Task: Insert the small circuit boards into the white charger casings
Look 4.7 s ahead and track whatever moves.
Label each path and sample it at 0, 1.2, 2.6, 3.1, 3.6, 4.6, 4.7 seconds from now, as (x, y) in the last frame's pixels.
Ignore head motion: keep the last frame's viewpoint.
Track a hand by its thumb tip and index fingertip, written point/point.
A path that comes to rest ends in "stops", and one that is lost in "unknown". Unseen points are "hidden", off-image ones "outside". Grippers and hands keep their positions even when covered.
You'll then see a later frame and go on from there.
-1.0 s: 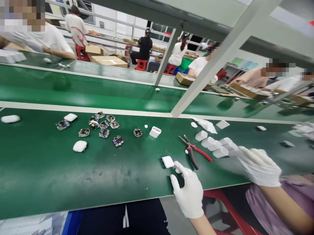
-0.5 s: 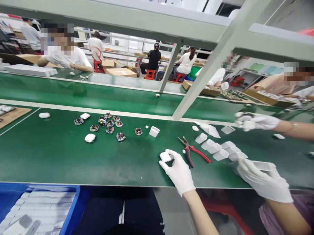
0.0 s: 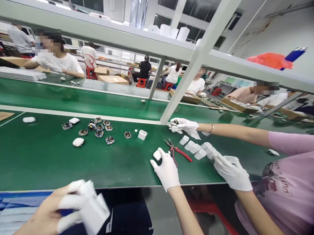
bunch of white charger casings: hidden (141, 162) (138, 172) (137, 169) (136, 166) (130, 151) (132, 152)
right hand: (155, 160)/(158, 150) (162, 149)/(165, 144) unknown

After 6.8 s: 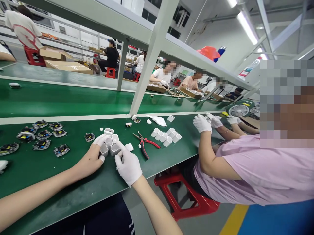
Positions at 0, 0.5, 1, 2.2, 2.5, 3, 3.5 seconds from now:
circuit board with white backing: (129, 148) (129, 148) (129, 148) (131, 154) (130, 159) hidden hidden
left hand: (103, 154)/(111, 136) (95, 175)/(108, 163) (96, 183)/(108, 175) (113, 158)/(114, 157) (115, 166)/(119, 150) (118, 178)/(124, 161) (104, 171)/(111, 166)
right hand: (119, 156)/(117, 140) (140, 147)/(139, 139) (139, 139)/(140, 136) (128, 161)/(131, 146) (125, 168)/(127, 151) unknown

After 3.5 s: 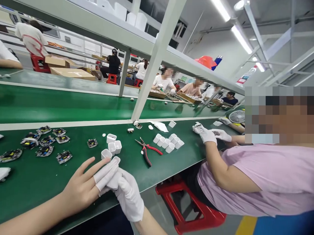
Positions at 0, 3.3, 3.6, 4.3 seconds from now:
white charger casing: hidden (197, 120) (187, 124) (182, 122)
right hand: (115, 175)/(107, 174) (207, 119)/(196, 119) (189, 126)/(183, 126) (189, 127)/(184, 127)

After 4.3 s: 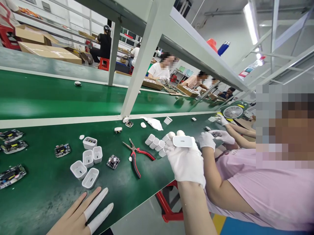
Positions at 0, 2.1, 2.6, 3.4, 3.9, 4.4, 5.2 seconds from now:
circuit board with white backing: (113, 162) (113, 162) (113, 162) (111, 160) outside outside (44, 218)
white charger casing: (90, 178) (90, 178) (90, 178) (56, 216) (28, 226) outside outside
white charger casing: (183, 142) hidden hidden (60, 118) stops
small white-topped circuit board: (118, 130) (118, 130) (114, 134) (120, 139) stops
left hand: (101, 234)/(114, 207) outside/(95, 223) (49, 211)/(64, 193) (52, 224)/(58, 218) outside outside outside/(15, 212)
right hand: (188, 134)/(182, 133) (118, 139)/(122, 129) (108, 140)/(113, 131) (107, 166)/(107, 155) outside/(20, 225) outside/(34, 229) outside/(41, 201)

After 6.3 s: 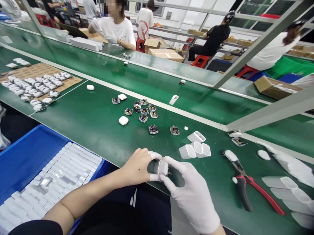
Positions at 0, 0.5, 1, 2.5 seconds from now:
circuit board with white backing: (163, 168) (164, 168) (166, 171) (167, 180)
left hand: (163, 179)/(163, 162) (163, 177)/(163, 162) (161, 177)/(163, 163) (160, 175)/(154, 168)
right hand: (164, 173)/(165, 157) (164, 173)/(165, 157) (161, 173)/(165, 157) (155, 178)/(161, 163)

